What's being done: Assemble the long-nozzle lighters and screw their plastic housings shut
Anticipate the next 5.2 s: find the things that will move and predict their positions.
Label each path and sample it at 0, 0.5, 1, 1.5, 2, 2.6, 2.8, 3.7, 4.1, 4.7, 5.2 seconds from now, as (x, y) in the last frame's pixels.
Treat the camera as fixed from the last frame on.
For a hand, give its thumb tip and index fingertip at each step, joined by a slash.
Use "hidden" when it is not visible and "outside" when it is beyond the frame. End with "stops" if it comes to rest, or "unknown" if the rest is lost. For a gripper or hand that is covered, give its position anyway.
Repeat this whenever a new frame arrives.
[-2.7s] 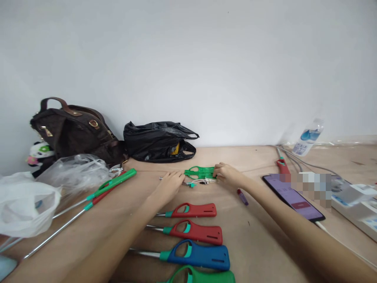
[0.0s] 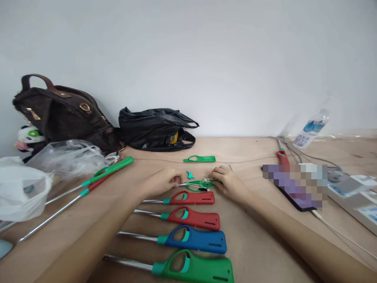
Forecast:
left hand: (177, 184)/(181, 187) (176, 183)/(179, 188) (176, 184)/(176, 186) (176, 183)/(181, 188) (176, 184)/(183, 186) (176, 184)/(183, 187) (176, 183)/(183, 187) (189, 179)/(191, 183) stops
right hand: (214, 181)/(209, 182) (215, 182)/(209, 183) (213, 181)/(210, 184) (213, 181)/(210, 183) (210, 188)/(209, 191) (208, 184)/(207, 187) (209, 183)/(208, 186) (206, 182)/(201, 184) stops

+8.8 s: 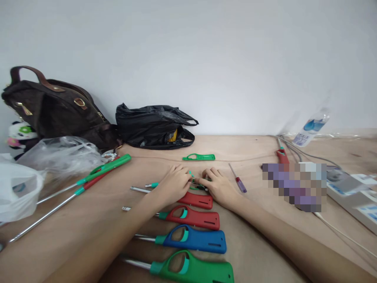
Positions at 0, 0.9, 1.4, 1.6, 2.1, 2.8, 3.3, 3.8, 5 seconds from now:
small teal trigger piece: (191, 174) (191, 174) (191, 174) (191, 174) (188, 173) (189, 175) (194, 184) (194, 182) (198, 188)
left hand: (190, 181)/(191, 184) (190, 181)/(192, 184) (188, 181)/(190, 184) (188, 180)/(190, 185) (180, 172)/(189, 170) (185, 172)/(186, 175) (187, 181)/(189, 186) (188, 179)/(191, 182) (192, 186)/(197, 187)
right hand: (206, 182)/(194, 180) (207, 181)/(200, 183) (208, 181)/(201, 183) (210, 179)/(202, 183) (206, 181)/(201, 183) (208, 191)/(209, 191) (208, 181)/(209, 184) (208, 180)/(208, 183) (208, 185)/(209, 189)

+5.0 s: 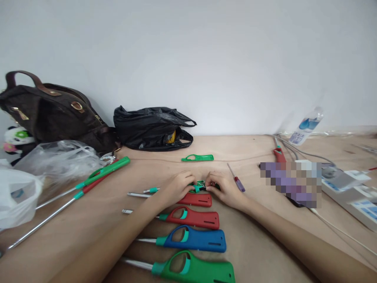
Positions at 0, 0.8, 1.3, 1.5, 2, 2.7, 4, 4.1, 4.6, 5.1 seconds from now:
small teal trigger piece: (197, 188) (197, 182) (196, 182) (197, 182) (194, 184) (190, 179) (192, 187) stops
left hand: (192, 186)/(196, 187) (193, 181)/(197, 182) (193, 181)/(197, 181) (195, 181)/(197, 181) (193, 185)/(197, 180) (189, 179)/(192, 180) (190, 187)/(194, 190) stops

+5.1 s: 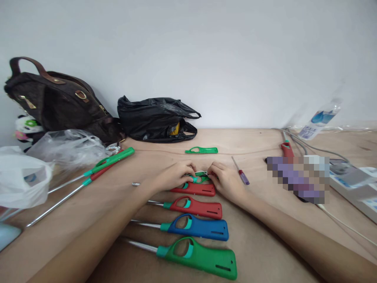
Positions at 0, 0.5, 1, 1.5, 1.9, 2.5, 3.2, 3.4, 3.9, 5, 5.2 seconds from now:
left hand: (192, 179)/(196, 182) (195, 180)/(198, 181) (197, 181)/(196, 182) (191, 180)/(194, 183) (188, 182)/(192, 185) (195, 176)/(196, 178) (193, 176)/(201, 177) (194, 175)/(202, 177) (193, 174)/(203, 177) (189, 174)/(200, 174) (189, 175)/(199, 175)

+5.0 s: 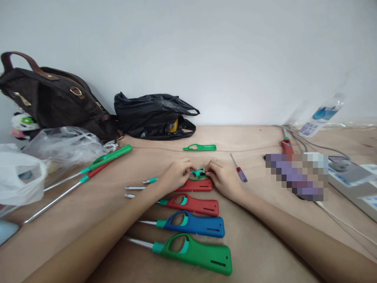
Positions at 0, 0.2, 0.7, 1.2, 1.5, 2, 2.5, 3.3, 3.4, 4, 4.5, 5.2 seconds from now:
left hand: (186, 172)/(197, 172) (187, 172)/(196, 172) (185, 172)/(196, 172) (188, 172)/(197, 172) (190, 172)/(198, 172) (191, 174)/(198, 173) (190, 174)/(196, 174) (189, 174)/(195, 174) (189, 173)/(196, 175) (189, 174)/(194, 178) (186, 183)/(195, 182) (183, 170)/(193, 172)
right hand: (209, 171)/(207, 175) (209, 171)/(208, 174) (210, 171)/(207, 174) (208, 171)/(206, 174) (207, 171)/(206, 174) (207, 172)/(206, 175) (206, 173)/(205, 175) (206, 172)/(205, 176) (206, 172)/(205, 176) (205, 173)/(203, 179) (211, 176)/(202, 178) (205, 177)/(198, 173)

